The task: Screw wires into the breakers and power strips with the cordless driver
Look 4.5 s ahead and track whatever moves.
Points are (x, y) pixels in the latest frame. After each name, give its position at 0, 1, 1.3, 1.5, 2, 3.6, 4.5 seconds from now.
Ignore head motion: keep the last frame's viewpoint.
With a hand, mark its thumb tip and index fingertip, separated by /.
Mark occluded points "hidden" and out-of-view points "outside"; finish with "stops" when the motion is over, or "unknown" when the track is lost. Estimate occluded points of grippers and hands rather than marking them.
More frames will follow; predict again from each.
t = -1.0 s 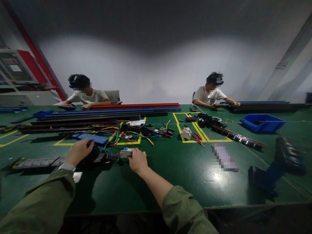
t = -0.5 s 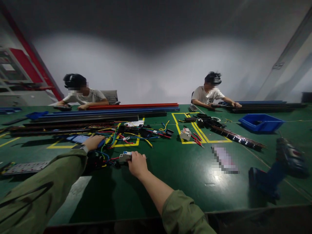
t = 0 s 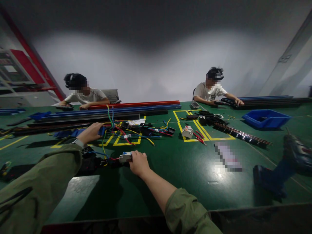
blue power strip with wires: (78, 133) (91, 136) (94, 138) (89, 136) (85, 132) hidden (137, 135)
left hand: (102, 134)/(104, 127) (110, 140)/(117, 131) (111, 144)/(118, 137) (108, 138)/(115, 132) (100, 133)/(109, 130) unknown

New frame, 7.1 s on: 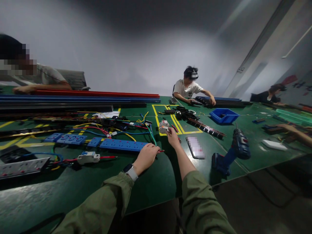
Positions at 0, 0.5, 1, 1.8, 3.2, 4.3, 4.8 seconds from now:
small white circuit breaker: (164, 129) (169, 141) (166, 142) (164, 144) (162, 140) (160, 138) (159, 139)
blue cordless driver: (233, 153) (233, 153) (233, 153) (233, 153) (233, 155) (177, 168) (174, 166)
left hand: (159, 151)/(160, 152) (160, 149)/(159, 151) (159, 147)/(158, 149) (160, 147)/(161, 139) (160, 142)/(160, 140) (155, 138)/(159, 137) (154, 140)/(159, 138)
right hand: (167, 132)/(167, 128) (170, 140)/(170, 136) (166, 143)/(168, 138) (164, 146)/(165, 142) (226, 145)/(227, 145) (167, 162)/(168, 160) (165, 161)/(165, 157)

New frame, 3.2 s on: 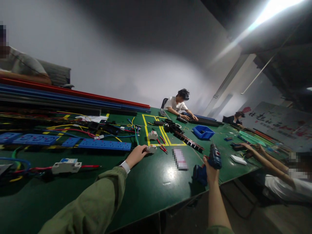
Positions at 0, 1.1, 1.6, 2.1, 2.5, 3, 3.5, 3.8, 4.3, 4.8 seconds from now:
blue cordless driver: (210, 166) (165, 176) (163, 175) stops
left hand: (149, 152)/(149, 150) (144, 148)/(147, 147) stops
right hand: (205, 157)/(205, 157) (157, 170)/(158, 169) (155, 170)/(155, 166) stops

